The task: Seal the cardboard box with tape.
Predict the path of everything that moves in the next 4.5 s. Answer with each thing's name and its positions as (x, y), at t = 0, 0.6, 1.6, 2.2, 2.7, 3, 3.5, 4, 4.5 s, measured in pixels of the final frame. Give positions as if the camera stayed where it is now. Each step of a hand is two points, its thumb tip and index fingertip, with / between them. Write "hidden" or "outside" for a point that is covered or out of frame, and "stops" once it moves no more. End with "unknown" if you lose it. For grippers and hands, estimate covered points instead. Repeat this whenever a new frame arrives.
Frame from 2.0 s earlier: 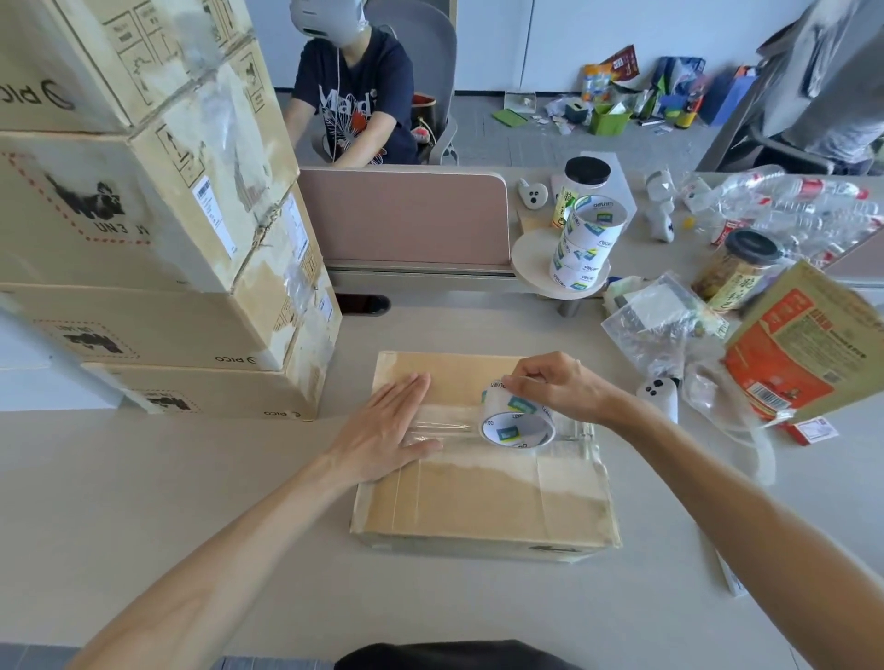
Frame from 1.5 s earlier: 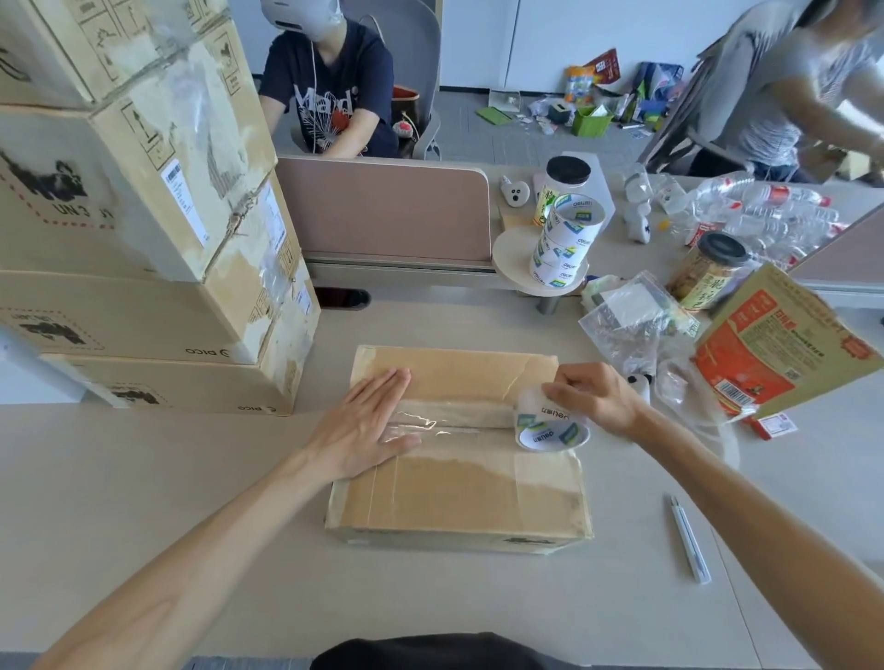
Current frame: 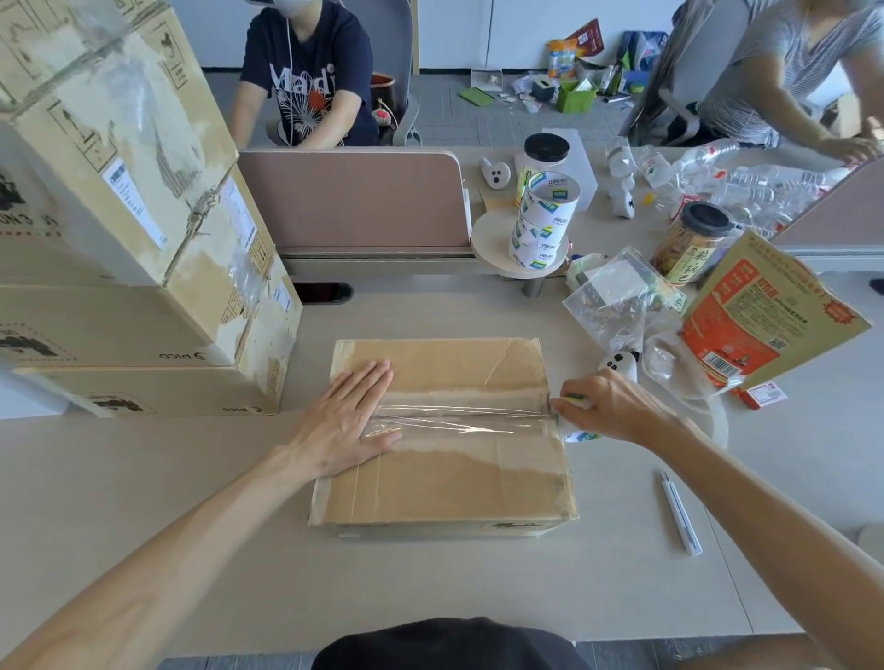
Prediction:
roll of clear packing tape: (576, 420) (572, 425) (603, 426) (593, 440) (578, 449) (585, 450) (584, 442) stops
left hand: (398, 430)/(387, 367) (419, 422)/(428, 378) (560, 402)/(518, 356) (558, 422)/(517, 354) (545, 428)/(519, 352) (544, 433)/(520, 353) (549, 408)/(520, 353) (568, 442)/(529, 356) (562, 410)/(532, 365)
right hand: (558, 396)/(581, 411) (555, 403)/(575, 417) (590, 394)/(598, 416) (580, 416)/(593, 438) (560, 428)/(555, 432) (570, 434)/(560, 431) (570, 422)/(563, 414) (637, 424)/(631, 431) (682, 478)/(689, 476)

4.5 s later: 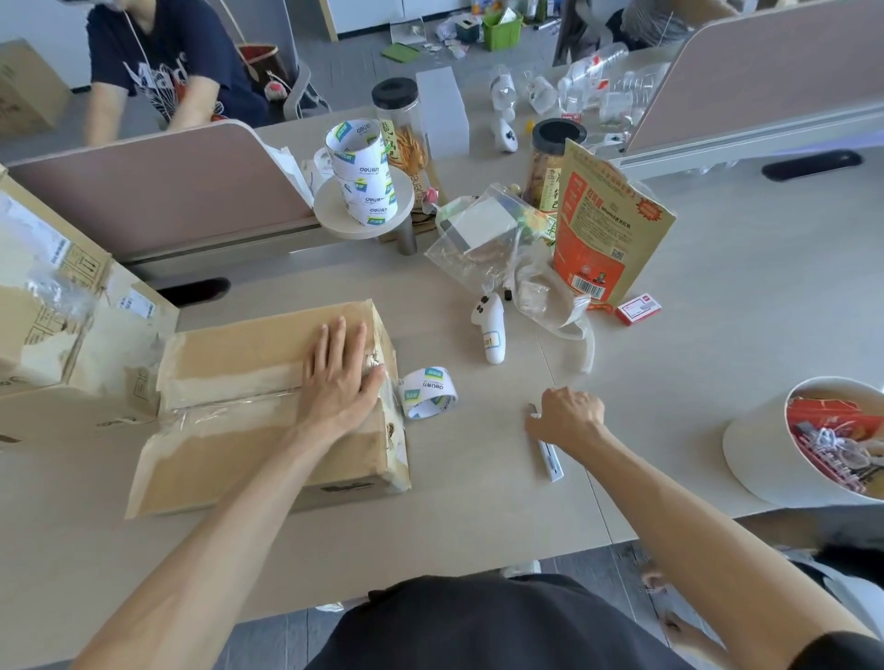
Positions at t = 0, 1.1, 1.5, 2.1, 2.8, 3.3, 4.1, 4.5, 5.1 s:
roll of clear packing tape: (427, 392) (427, 392) (427, 392) (427, 392) (420, 402) (430, 400) (464, 382) (436, 358) (268, 312)
silver utility knife: (547, 449) (405, 390) (414, 413) (479, 400) hidden hidden (506, 420) stops
left hand: (376, 366)/(357, 325) (356, 355)/(357, 331) (356, 356)/(358, 331) (354, 357)/(356, 331) (355, 358)/(357, 334) (355, 358)/(357, 333) (388, 386)/(364, 312) (360, 336)/(362, 326) (243, 277)/(242, 289)
right hand: (538, 408)/(551, 405) (404, 385)/(422, 406) (407, 405)/(425, 426) (483, 405)/(474, 407) (393, 386)/(396, 380) (402, 388)/(403, 389) (457, 353)/(456, 362) (425, 326)/(427, 334) (260, 290)/(243, 278)

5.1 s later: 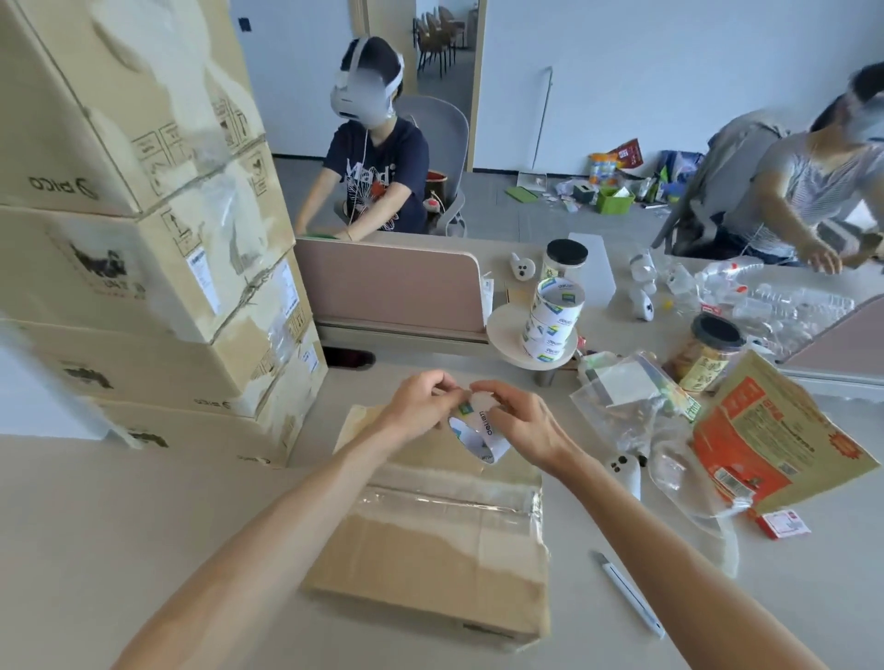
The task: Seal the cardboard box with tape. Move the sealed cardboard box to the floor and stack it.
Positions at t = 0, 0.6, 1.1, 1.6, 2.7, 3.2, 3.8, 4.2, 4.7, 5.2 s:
roll of clear packing tape: (479, 428) (442, 334) (464, 323) (458, 309) stops
left hand: (470, 391)/(461, 399) (436, 304)/(429, 312) (457, 263)/(451, 270) (460, 241)/(454, 245) (427, 242)/(424, 228) (389, 358)/(399, 349) (339, 530)/(342, 492) (329, 620)/(276, 542) (331, 609)/(319, 564) (334, 619)/(319, 561)
right hand: (493, 413)/(469, 392) (452, 328)/(448, 315) (462, 299)/(484, 318) (462, 283)/(479, 305) (471, 286)/(472, 310) (463, 347)/(462, 353) (517, 515)/(516, 507) (512, 652)/(552, 597) (479, 644)/(509, 603) (491, 632)/(512, 610)

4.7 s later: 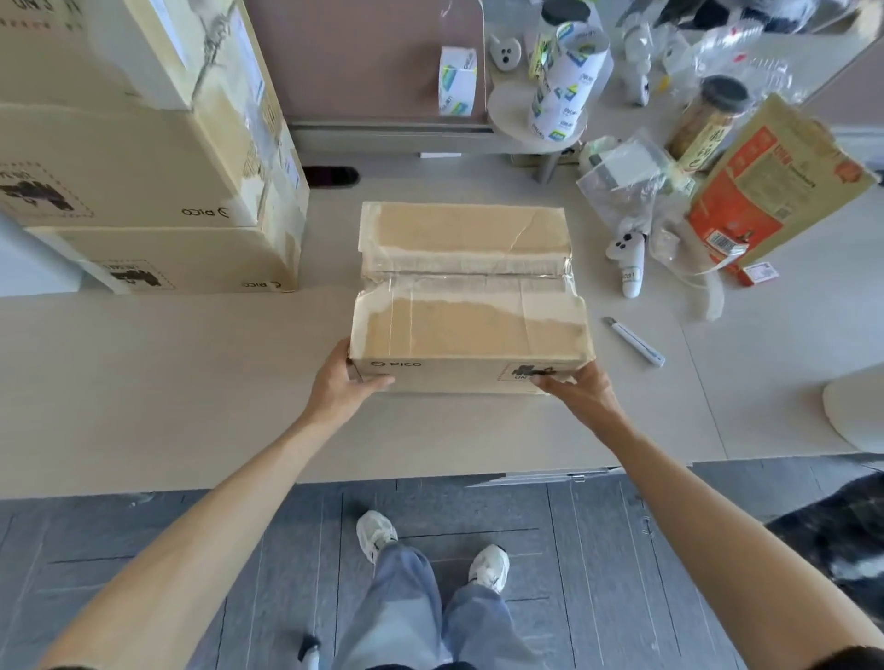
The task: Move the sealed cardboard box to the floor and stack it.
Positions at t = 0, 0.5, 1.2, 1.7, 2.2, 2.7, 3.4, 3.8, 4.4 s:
tape-sealed PICO cardboard box: (470, 301) (471, 305) (450, 329) (248, 492) outside outside outside outside outside
left hand: (392, 382)/(370, 350) (405, 379)/(377, 339) (456, 418)/(377, 374) outside outside unknown
right hand: (530, 381)/(546, 354) (550, 360)/(559, 349) (579, 358)/(574, 314) (375, 485)/(338, 429) outside outside outside outside outside

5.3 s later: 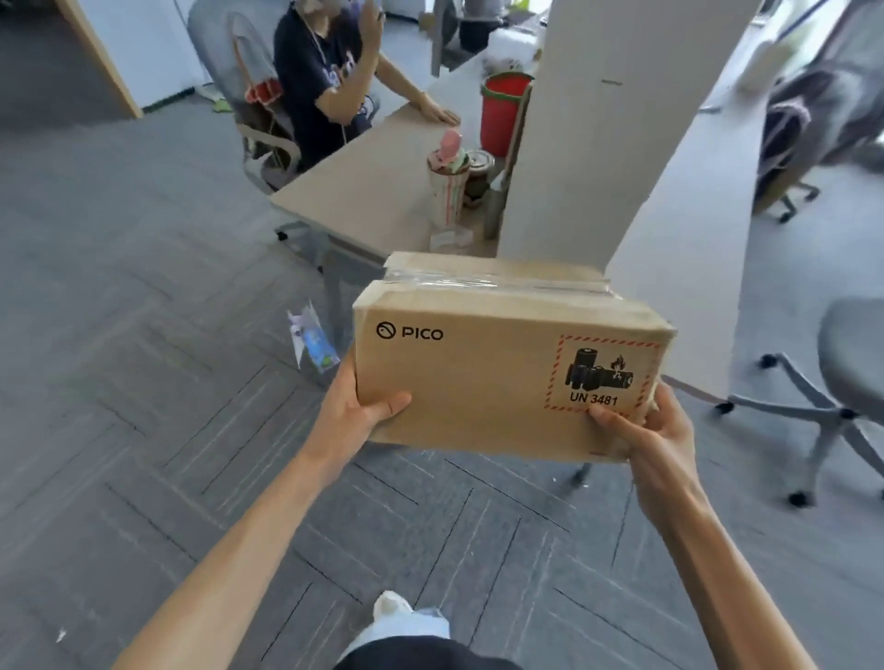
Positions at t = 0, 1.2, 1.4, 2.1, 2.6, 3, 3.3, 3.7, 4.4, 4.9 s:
tape-sealed PICO cardboard box: (508, 359) (482, 458) (480, 450) (467, 440) (465, 443) (465, 443) (463, 443) (470, 425) stops
left hand: (412, 398)/(388, 342) (443, 453)/(444, 430) (444, 452)/(442, 432) (429, 451)/(424, 442) (425, 456)/(420, 436) (420, 455)/(421, 441) (415, 454)/(416, 438) (433, 469)/(439, 455) (643, 542)/(671, 514) (813, 563)/(826, 526)
right hand: (596, 416)/(612, 375) (498, 485)/(515, 478) (494, 479)/(512, 472) (478, 485)/(495, 476) (480, 486)/(493, 480) (471, 489)/(490, 478) (470, 492)/(491, 481) (486, 510)/(490, 496) (724, 649)/(751, 626) outside

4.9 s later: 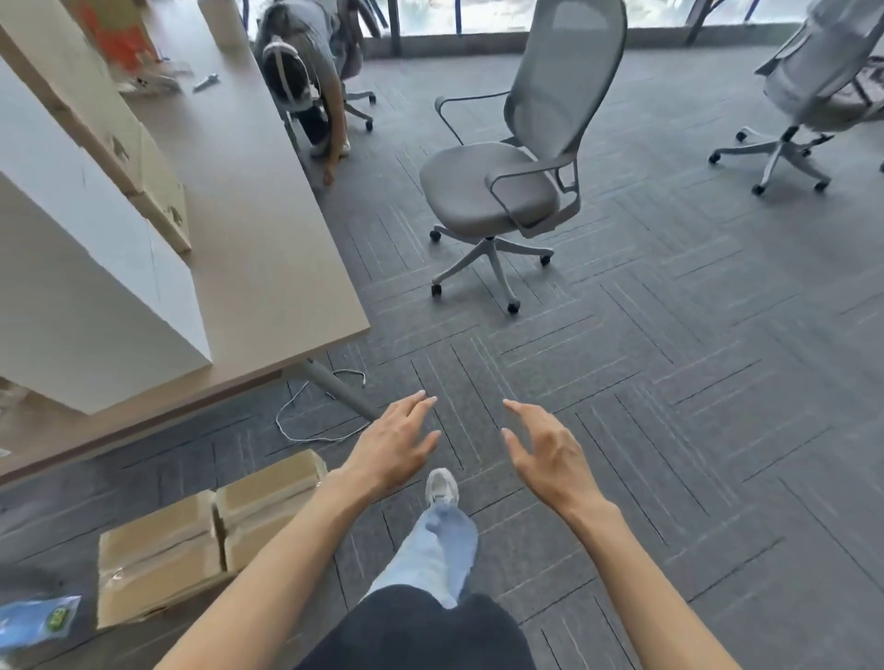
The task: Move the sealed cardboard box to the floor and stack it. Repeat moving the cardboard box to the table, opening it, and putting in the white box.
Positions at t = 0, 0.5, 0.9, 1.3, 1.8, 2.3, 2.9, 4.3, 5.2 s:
PICO cardboard box with loose flaps: hidden hidden hidden outside outside outside outside (167, 46) (203, 83)
left hand: (439, 427)/(434, 388) (434, 254)/(428, 235) (369, 187)/(358, 176) (300, 108)/(279, 99) (137, 38)/(94, 22) outside outside (207, 31)/(185, 34) (207, 65)/(201, 72)
right hand: (506, 433)/(506, 403) (487, 233)/(489, 217) (409, 154)/(404, 144) (325, 77)/(310, 75) (173, 18)/(152, 14) outside outside (210, 19)/(203, 10) (206, 28)/(202, 33)

